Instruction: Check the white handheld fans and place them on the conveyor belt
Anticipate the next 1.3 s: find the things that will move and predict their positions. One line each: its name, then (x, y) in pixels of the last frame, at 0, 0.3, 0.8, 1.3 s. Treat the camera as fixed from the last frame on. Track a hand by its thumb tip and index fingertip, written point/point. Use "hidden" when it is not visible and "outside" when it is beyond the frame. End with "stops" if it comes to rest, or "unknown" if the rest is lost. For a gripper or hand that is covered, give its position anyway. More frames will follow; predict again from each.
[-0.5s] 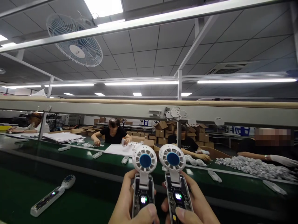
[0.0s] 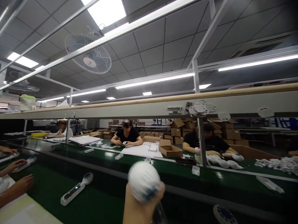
white handheld fan: (147, 196) (144, 201) (141, 206) (144, 216)
white handheld fan: hidden hidden (238, 223) outside

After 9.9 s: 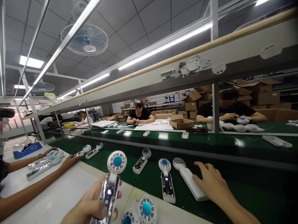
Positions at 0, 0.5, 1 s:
white handheld fan: (110, 190) (114, 208) (116, 219)
white handheld fan: (190, 180) (177, 176) (167, 173)
right hand: (194, 173)/(195, 165) (186, 184)/(187, 171) (172, 178)/(173, 170)

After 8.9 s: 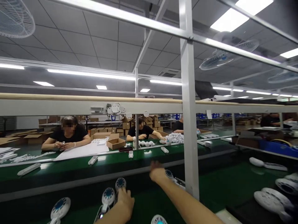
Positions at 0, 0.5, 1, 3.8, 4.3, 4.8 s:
white handheld fan: (122, 194) (108, 192) (99, 200) hidden hidden outside
white handheld fan: (176, 180) (164, 184) (124, 169) hidden hidden (99, 194)
left hand: (139, 205)/(137, 197) (122, 192)/(119, 187) (111, 188)/(110, 188) unknown
right hand: (150, 168)/(152, 164) (158, 176)/(158, 172) (125, 160)/(124, 164) unknown

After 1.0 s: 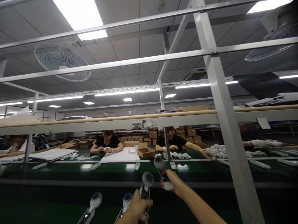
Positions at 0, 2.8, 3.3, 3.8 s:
white handheld fan: (145, 196) hidden hidden (114, 187)
white handheld fan: (163, 174) hidden hidden (153, 181)

